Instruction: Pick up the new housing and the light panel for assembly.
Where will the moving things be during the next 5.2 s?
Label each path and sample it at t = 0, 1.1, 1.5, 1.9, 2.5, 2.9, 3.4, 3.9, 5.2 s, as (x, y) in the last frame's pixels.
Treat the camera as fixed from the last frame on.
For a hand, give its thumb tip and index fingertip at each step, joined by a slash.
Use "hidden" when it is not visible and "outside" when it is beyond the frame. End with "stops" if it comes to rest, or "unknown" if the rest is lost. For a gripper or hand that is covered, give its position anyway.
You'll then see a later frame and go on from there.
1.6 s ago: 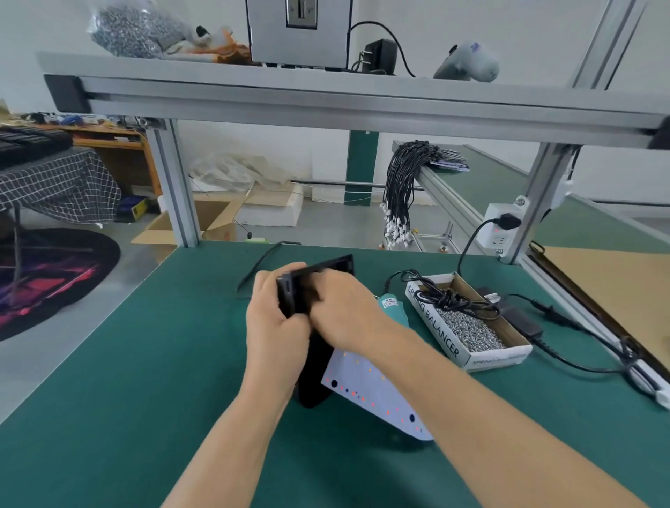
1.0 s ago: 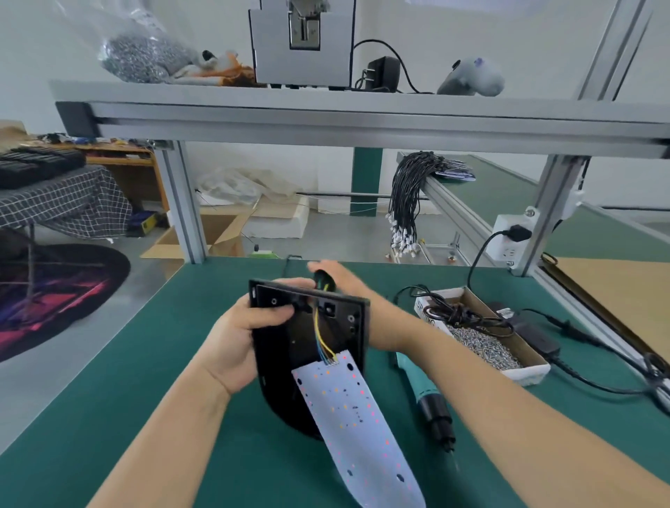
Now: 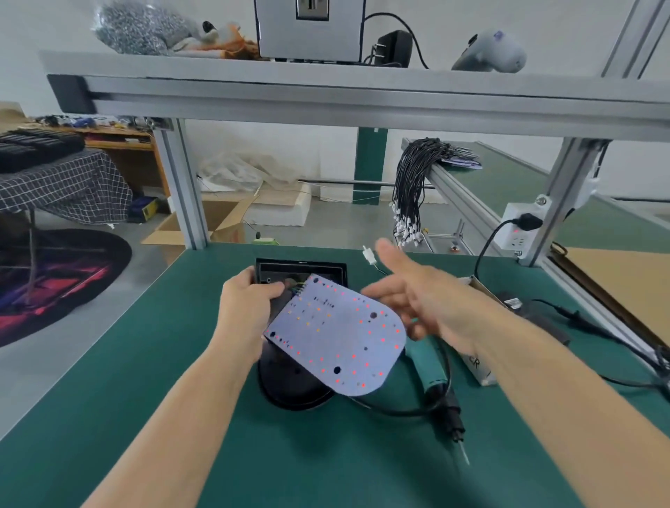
black lamp housing: (295, 346) (311, 321) (319, 333) (319, 331) (321, 344) (324, 354) (309, 354) (322, 364) (297, 351)
white LED light panel with cable: (337, 335) (309, 302) (319, 331) (319, 331) (324, 346) (324, 353) (317, 351) (325, 366) (308, 359)
left hand: (281, 288)/(286, 277) (247, 258)/(292, 274) (280, 264)/(318, 282) (267, 268)/(314, 279) (315, 292)/(315, 290) (313, 299)/(312, 298) (311, 312)/(308, 292) (329, 330)/(336, 301) (299, 326)/(309, 291)
right hand: (369, 253)/(355, 308) (349, 291)/(343, 290) (366, 311)/(363, 312) (336, 311)/(352, 282) (342, 297)/(338, 293) (338, 298)/(335, 293) (365, 283)/(335, 288) (324, 285)/(333, 308) (323, 269)/(310, 288)

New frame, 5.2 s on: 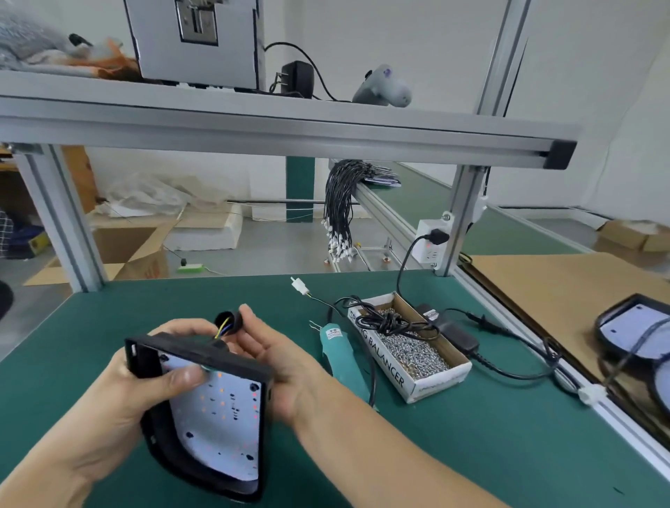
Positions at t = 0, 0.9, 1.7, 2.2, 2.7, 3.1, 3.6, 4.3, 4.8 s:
black lamp housing: (201, 411) (209, 409) (201, 416) (211, 427) (222, 433) (206, 445) (215, 442) (213, 447) (220, 448)
white LED light panel with cable: (215, 419) (213, 415) (210, 428) (213, 441) (223, 453) (204, 475) (213, 470) stops
left hand: (200, 381)/(215, 336) (208, 379)/(221, 330) (200, 377)/(233, 337) (211, 400)/(210, 375) (212, 402)/(239, 323) (196, 412)/(233, 354) (198, 422)/(204, 359) (199, 430)/(190, 390) (211, 427)/(199, 389)
right hand: (231, 309)/(218, 331) (235, 334)/(219, 343) (240, 296)/(231, 319) (249, 294)/(249, 313) (237, 316)/(249, 345) (237, 325)/(261, 349) (226, 330)/(202, 355) (234, 383)/(219, 374) (245, 381)/(221, 380)

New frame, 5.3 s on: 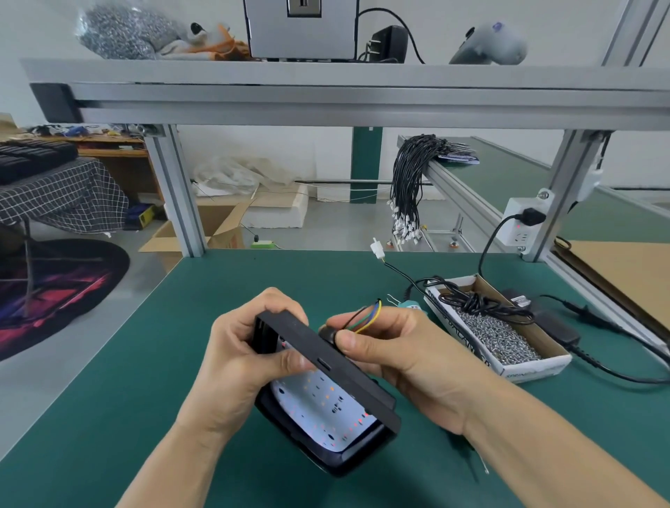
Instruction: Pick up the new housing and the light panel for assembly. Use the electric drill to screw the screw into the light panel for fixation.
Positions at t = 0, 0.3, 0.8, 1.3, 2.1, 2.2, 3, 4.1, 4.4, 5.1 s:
black lamp housing: (327, 390) (314, 383) (315, 358) (312, 381) (308, 383) (309, 383) (316, 384) stops
white LED light panel with cable: (321, 406) (314, 393) (310, 364) (313, 383) (308, 386) (309, 386) (323, 388) stops
teal electric screwdriver: (411, 309) (411, 309) (411, 309) (411, 309) (429, 364) (430, 364) (569, 315) outside outside (652, 245)
left hand: (323, 362)/(304, 338) (313, 361)/(290, 330) (314, 319)/(291, 297) (295, 338)/(285, 333) (292, 343)/(253, 313) (294, 345)/(255, 308) (462, 330)/(436, 303) (507, 315)/(513, 329) (505, 333)/(515, 343) (400, 305)/(404, 296)
right hand: (340, 349)/(323, 334) (316, 337)/(337, 343) (323, 329)/(315, 298) (337, 350)/(341, 358) (414, 370)/(441, 368) (422, 378)/(442, 369) (527, 330)/(540, 351) (618, 290)/(644, 293) (630, 287)/(657, 287) (576, 238)/(596, 239)

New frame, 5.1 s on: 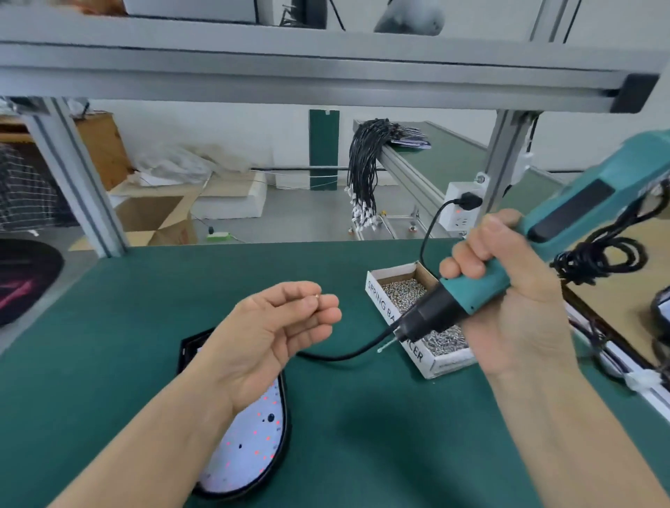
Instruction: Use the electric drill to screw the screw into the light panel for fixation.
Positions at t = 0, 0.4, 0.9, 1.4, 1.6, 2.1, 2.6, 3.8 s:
teal electric screwdriver: (544, 236) (453, 235) (451, 239) (454, 239) (454, 239) (451, 261) (452, 271) (513, 276)
small silver screw: (318, 302) (289, 332) (291, 336) (292, 335) (295, 338) (291, 331) (289, 320) outside
left hand: (316, 305)/(322, 295) (287, 353)/(293, 335) (292, 356)/(300, 336) (293, 354)/(301, 335) (294, 357)/(303, 336) (290, 342)/(296, 327) (294, 329)/(292, 310) outside
right hand: (482, 227)/(505, 227) (389, 208)/(420, 234) (389, 214)/(422, 244) (392, 211)/(426, 243) (394, 214)/(426, 244) (388, 233)/(413, 257) (400, 235)/(419, 256) (457, 239)/(479, 265)

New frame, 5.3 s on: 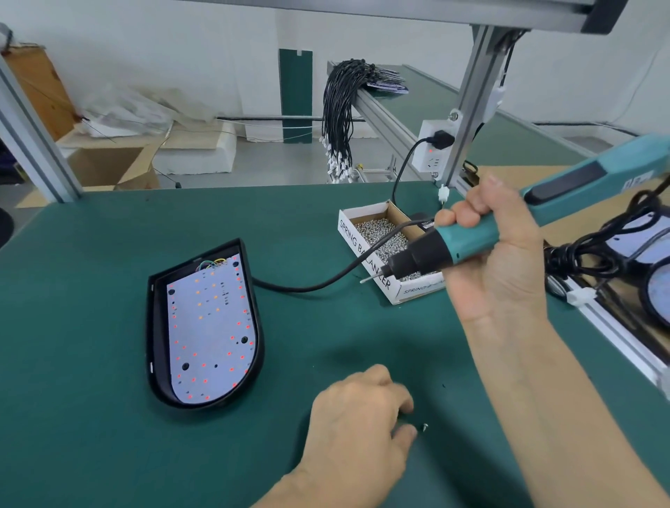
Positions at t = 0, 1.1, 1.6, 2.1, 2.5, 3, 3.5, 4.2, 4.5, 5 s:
teal electric screwdriver: (534, 207) (431, 196) (403, 193) (402, 194) (398, 203) (387, 209) (395, 200) (348, 196) (341, 195) (308, 180)
small silver screw: (425, 427) (262, 288) (243, 281) (244, 283) (249, 284) (239, 271) (239, 268) (246, 280) (244, 282) (233, 281)
left hand: (423, 404)/(420, 384) (261, 304)/(271, 290) (249, 296)/(257, 285) (246, 298)/(252, 285) (250, 290)/(249, 283) (242, 282)/(239, 265) (176, 266)/(127, 254) (227, 297)/(173, 291) (226, 298)/(162, 288) (224, 298)/(164, 288)
right hand: (476, 178)/(498, 199) (384, 165)/(409, 188) (360, 163)/(382, 187) (358, 166)/(382, 190) (348, 177)/(371, 198) (343, 176)/(360, 200) (345, 169)/(363, 194) (295, 190)/(319, 198) (288, 195)/(310, 201) (271, 187)/(281, 201)

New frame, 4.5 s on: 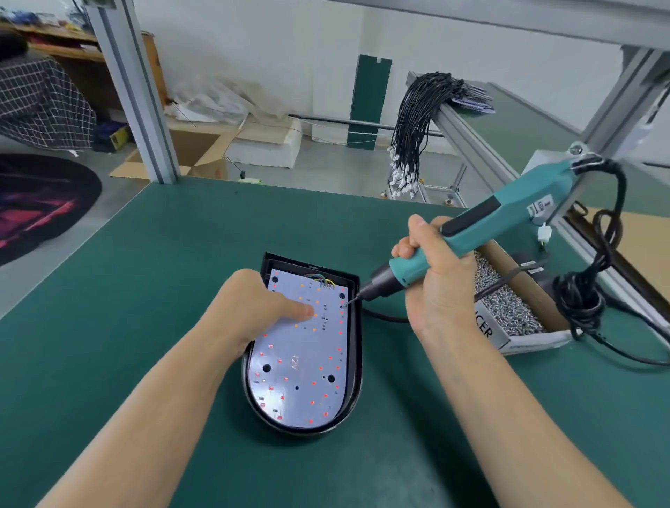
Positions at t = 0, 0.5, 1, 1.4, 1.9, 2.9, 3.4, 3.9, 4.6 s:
black lamp housing: (305, 344) (306, 344) (307, 328) (309, 323) stops
white LED light panel with cable: (300, 349) (300, 349) (309, 332) stops
teal electric screwdriver: (471, 230) (446, 210) (523, 193) outside outside outside (546, 212) (532, 216) (524, 240)
left hand: (311, 313)/(255, 291) (310, 313)/(257, 293) (302, 301)/(285, 302) (332, 261)/(320, 225) (471, 261)/(480, 272) (442, 246)/(447, 236) (328, 290)/(328, 270) (331, 297)/(329, 281) (324, 291)/(327, 278)
right hand: (405, 219)/(432, 230) (402, 212)/(406, 227) (536, 163)/(491, 178) outside outside/(666, 246) outside/(652, 216) (505, 168)/(512, 201) (490, 169)/(496, 202) (470, 194)/(480, 220)

